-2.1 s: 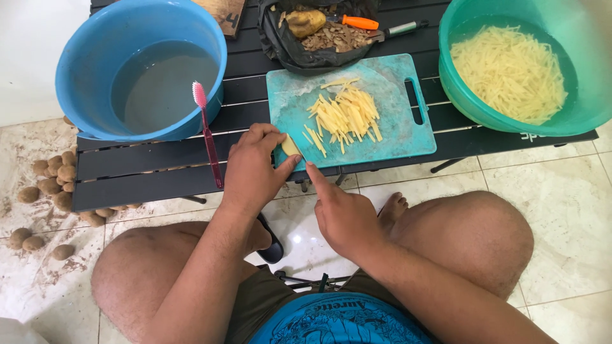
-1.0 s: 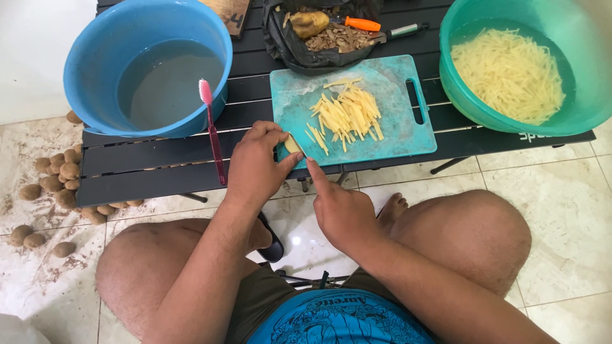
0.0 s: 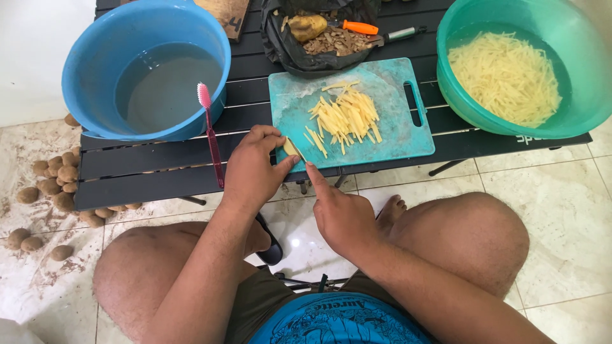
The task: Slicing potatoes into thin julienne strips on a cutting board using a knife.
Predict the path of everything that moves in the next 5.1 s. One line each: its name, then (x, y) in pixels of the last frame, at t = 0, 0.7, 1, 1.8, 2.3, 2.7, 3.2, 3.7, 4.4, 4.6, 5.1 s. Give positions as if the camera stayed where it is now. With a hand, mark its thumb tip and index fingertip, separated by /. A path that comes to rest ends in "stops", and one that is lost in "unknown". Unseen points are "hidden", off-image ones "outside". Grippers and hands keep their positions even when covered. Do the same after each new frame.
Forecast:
small knife with yellow-orange handle: (299, 153) (300, 152) (299, 152) (303, 154) (293, 144) (302, 153) (296, 149) (306, 137) (310, 165) (313, 162) (320, 155)
left hand: (294, 162)/(284, 141) (295, 161)/(285, 142) (295, 160)/(284, 142) (294, 160)/(285, 142) (293, 160)/(285, 142) (295, 159)/(285, 142) (294, 160)/(285, 144) (296, 160)/(286, 141) (292, 159)/(306, 143) (292, 159)/(304, 139) (299, 160)/(311, 139)
right hand: (322, 201)/(309, 165) (324, 198)/(310, 162) (322, 198)/(308, 162) (326, 199)/(312, 164) (315, 186)/(304, 151) (326, 197)/(311, 161) (317, 193)/(304, 157) (330, 179)/(316, 144) (322, 185)/(315, 163) (332, 188)/(320, 164) (329, 175)/(319, 150)

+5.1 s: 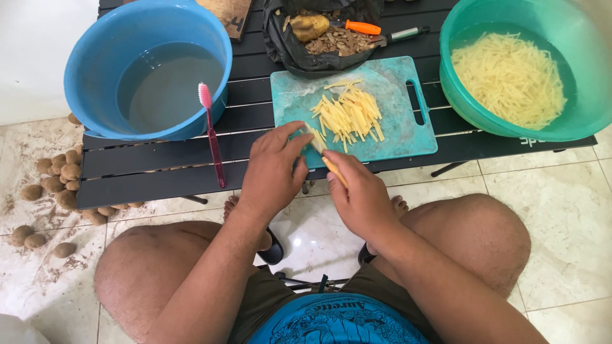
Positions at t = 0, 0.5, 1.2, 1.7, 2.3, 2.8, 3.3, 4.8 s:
small knife with yellow-orange handle: (321, 154) (321, 154) (313, 158) (313, 158) (305, 157) (300, 155) (300, 144) (299, 151)
left hand: (300, 160)/(312, 139) (296, 157)/(310, 134) (289, 155)/(301, 132) (299, 159)/(306, 125) (295, 158)/(286, 142) stops
right hand: (330, 174)/(321, 150) (332, 174)/(325, 153) (328, 189)/(319, 166) (335, 188)/(321, 160) (331, 200)/(313, 165) (324, 195)/(306, 160) (321, 189)/(308, 151) (322, 194)/(306, 157)

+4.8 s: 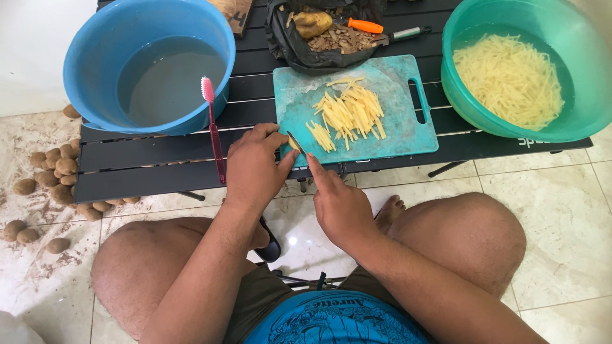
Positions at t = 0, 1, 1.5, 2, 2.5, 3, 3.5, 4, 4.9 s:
small knife with yellow-orange handle: (300, 148) (302, 150) (302, 150) (294, 142) (302, 148) (297, 149) (300, 150) (297, 147) (316, 147)
right hand: (323, 192)/(307, 154) (325, 194)/(310, 157) (325, 194)/(310, 157) (318, 186)/(304, 151) (328, 189)/(311, 155) (318, 192)/(304, 156) (324, 189)/(308, 155) (319, 190)/(305, 153) (337, 177)/(321, 146)

